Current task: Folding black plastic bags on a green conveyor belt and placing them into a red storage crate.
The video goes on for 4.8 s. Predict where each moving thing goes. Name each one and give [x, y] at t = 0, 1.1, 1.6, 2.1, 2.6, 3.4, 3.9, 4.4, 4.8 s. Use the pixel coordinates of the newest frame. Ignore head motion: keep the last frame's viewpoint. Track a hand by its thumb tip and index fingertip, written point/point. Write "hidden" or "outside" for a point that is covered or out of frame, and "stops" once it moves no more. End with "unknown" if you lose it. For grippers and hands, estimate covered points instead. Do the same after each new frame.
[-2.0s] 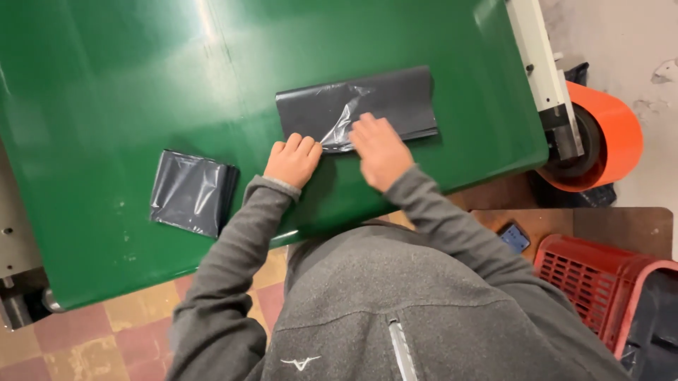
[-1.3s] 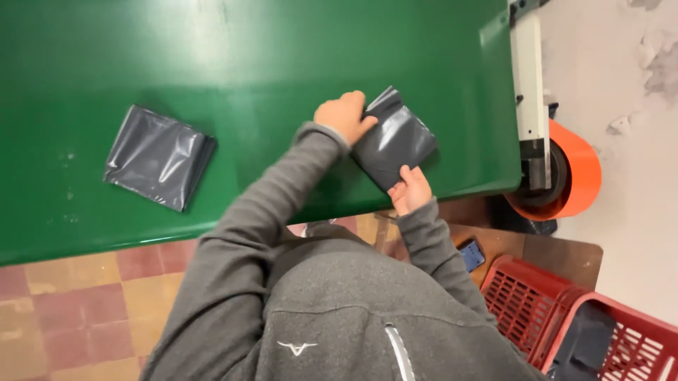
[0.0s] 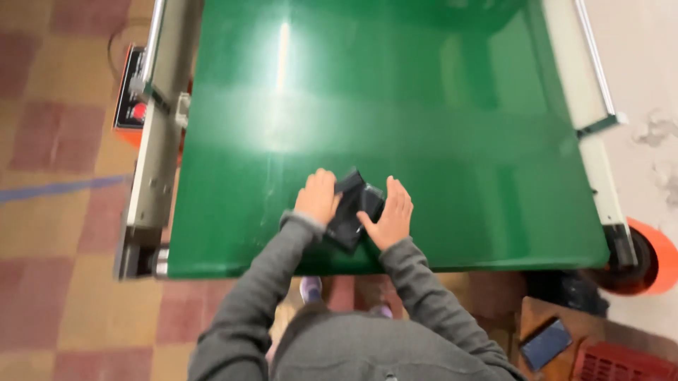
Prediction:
black plastic bag: [353, 210] outside outside outside outside hidden hidden hidden hidden
black plastic bag: [351, 215] outside outside hidden hidden hidden hidden hidden hidden
black plastic bag: hidden hidden hidden hidden hidden [505, 169] [487, 216] [500, 248] [462, 201]
left hand: [340, 196]/[333, 182] [456, 332]/[450, 325] [424, 359]/[420, 355] [429, 330]/[423, 326] [410, 277]/[405, 274] [447, 291]/[456, 260] [450, 289]/[459, 273] [465, 336]/[472, 330] [429, 168]/[422, 164]
right hand: [361, 211]/[391, 178] outside outside outside/[528, 376] [519, 333]/[527, 328] [520, 332]/[554, 349] [524, 336]/[562, 357] [532, 338]/[584, 320] [531, 187]/[534, 178]

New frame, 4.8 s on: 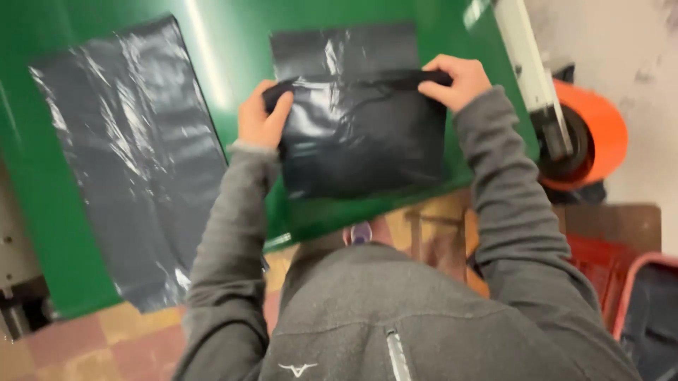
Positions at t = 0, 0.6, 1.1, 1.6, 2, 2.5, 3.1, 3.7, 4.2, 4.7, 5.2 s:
black plastic bag: [358, 122] [371, 106] [357, 110] [357, 128] [373, 138] [380, 143] [367, 145] stops
black plastic bag: [136, 159] [136, 159] [136, 159] [136, 159] [136, 159] [136, 159] [200, 165] [145, 144] [150, 119] [121, 125] [112, 146]
left hand: [289, 95]/[283, 92] [320, 48]/[298, 23] [265, 83]/[309, 83] [314, 173]/[316, 157] [351, 115]/[351, 148] [326, 161]/[302, 146] [182, 267]/[195, 270] [1, 178]/[29, 170] [50, 90]/[37, 80] [3, 99]/[77, 89] [55, 199]/[37, 176]
right hand: [423, 86]/[426, 72] [400, 52]/[405, 29] [411, 111]/[407, 101] [403, 153]/[398, 137] [373, 186]/[363, 176] [388, 186]/[403, 166] [267, 254]/[238, 254] [203, 146]/[208, 136] [164, 63]/[155, 33] [132, 114]/[112, 108] [164, 176]/[145, 169]

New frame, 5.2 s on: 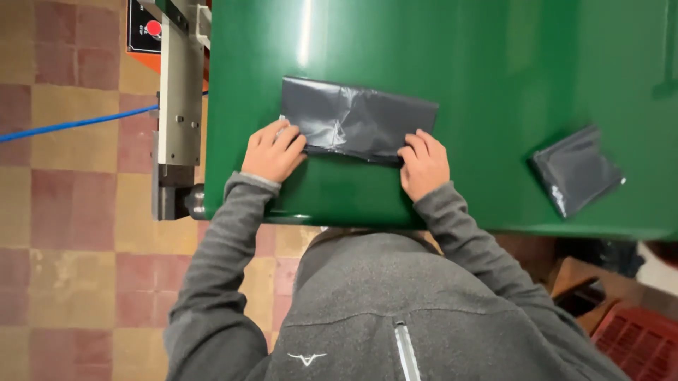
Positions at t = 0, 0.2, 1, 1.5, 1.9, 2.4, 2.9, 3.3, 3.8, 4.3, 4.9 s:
black plastic bag: [576, 171] [576, 171] [576, 171] [576, 171] [548, 154] [535, 150] outside [622, 312] outside hidden hidden
black plastic bag: [358, 121] [371, 130] [385, 141] [501, 175] [546, 149] [525, 144] outside [629, 313] outside hidden hidden
left hand: [302, 159]/[301, 133] [326, 178]/[323, 175] [372, 122]/[362, 114] [492, 155]/[494, 148] [546, 129]/[537, 123] [531, 145]/[517, 131] outside outside [565, 249]/[571, 232] [444, 248]/[447, 233] [377, 245]/[377, 211]
right hand: [408, 163]/[400, 153] [356, 182]/[344, 159] [400, 155]/[395, 152] [523, 190]/[550, 182] [574, 160]/[607, 152] [566, 168]/[589, 154] outside [642, 333]/[640, 343] outside [466, 239]/[476, 223] [438, 250]/[453, 213]

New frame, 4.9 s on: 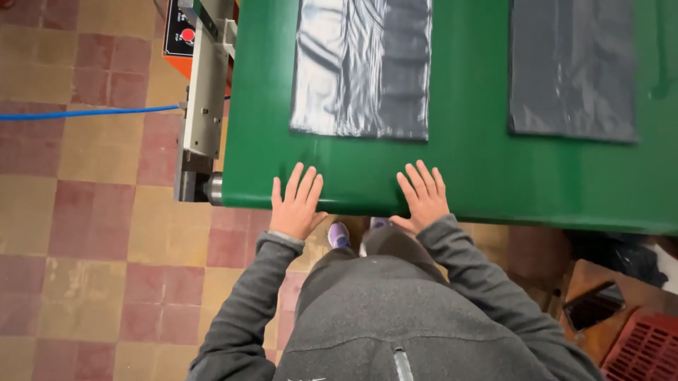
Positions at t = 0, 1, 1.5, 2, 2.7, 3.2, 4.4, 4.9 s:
black plastic bag: [362, 64] [357, 73] [354, 72] [336, 104] [325, 128] [319, 139] [308, 163] [308, 163]
black plastic bag: [573, 66] [573, 66] [573, 66] [573, 66] [573, 66] [573, 66] [530, 125] [491, 84]
left hand: [326, 216]/[319, 177] [297, 3]/outside [310, 8]/outside [236, 51]/[286, 70] [323, 128]/[316, 86] [284, 185]/[283, 179] [466, 236]/[472, 231] [441, 27]/[438, 27]
right hand: [391, 218]/[400, 175] [409, 10]/[415, 2] [393, 29]/[403, 11] [388, 121]/[384, 112] [307, 129]/[326, 88] [294, 191]/[289, 156] [566, 244]/[570, 222] [573, 23]/[578, 12]

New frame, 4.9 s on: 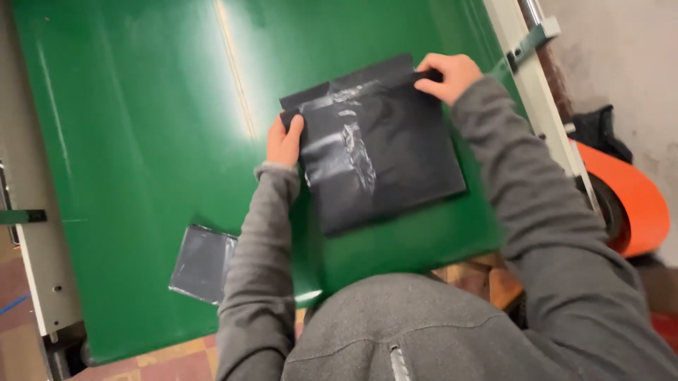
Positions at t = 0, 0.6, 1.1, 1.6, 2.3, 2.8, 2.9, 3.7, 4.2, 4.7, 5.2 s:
black plastic bag: [203, 265] [203, 265] [203, 265] [203, 265] [203, 265] [203, 265] [206, 268] [232, 300] [433, 368] outside outside
black plastic bag: [373, 148] [372, 145] [376, 163] [382, 169] [404, 186] [358, 214] [300, 220] [242, 282] [414, 343] outside outside
left hand: [299, 118]/[300, 114] [373, 148]/[360, 128] [288, 165]/[320, 155] [354, 232]/[351, 230] [371, 185]/[357, 180] [276, 286]/[264, 282] [212, 280]/[201, 274] [223, 290]/[221, 275] outside/[412, 380] [385, 372]/[393, 358] [371, 376]/[376, 363]
right hand: [418, 85]/[422, 73] [386, 78]/[384, 65] [434, 173]/[429, 171] [383, 239]/[368, 215] [417, 213]/[413, 208] [330, 270]/[339, 239] [292, 275]/[305, 243] [235, 308]/[248, 259] outside/[460, 380] outside outside

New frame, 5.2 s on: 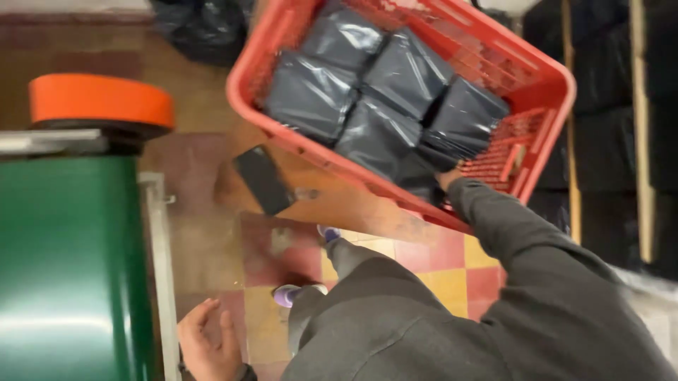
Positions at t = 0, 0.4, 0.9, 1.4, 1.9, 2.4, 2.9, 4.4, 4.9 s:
black plastic bag: hidden hidden outside outside outside [12, 380] outside [93, 356] outside
left hand: [226, 309]/[211, 301] [186, 315]/[169, 309] outside outside outside outside outside [105, 358]/[99, 354] [123, 353]/[84, 361]
right hand: [436, 172]/[454, 164] [458, 118]/[471, 114] [107, 376]/outside [148, 338]/[87, 342] [181, 341]/[166, 349] outside outside [136, 322]/[132, 318] [230, 284]/[233, 291]

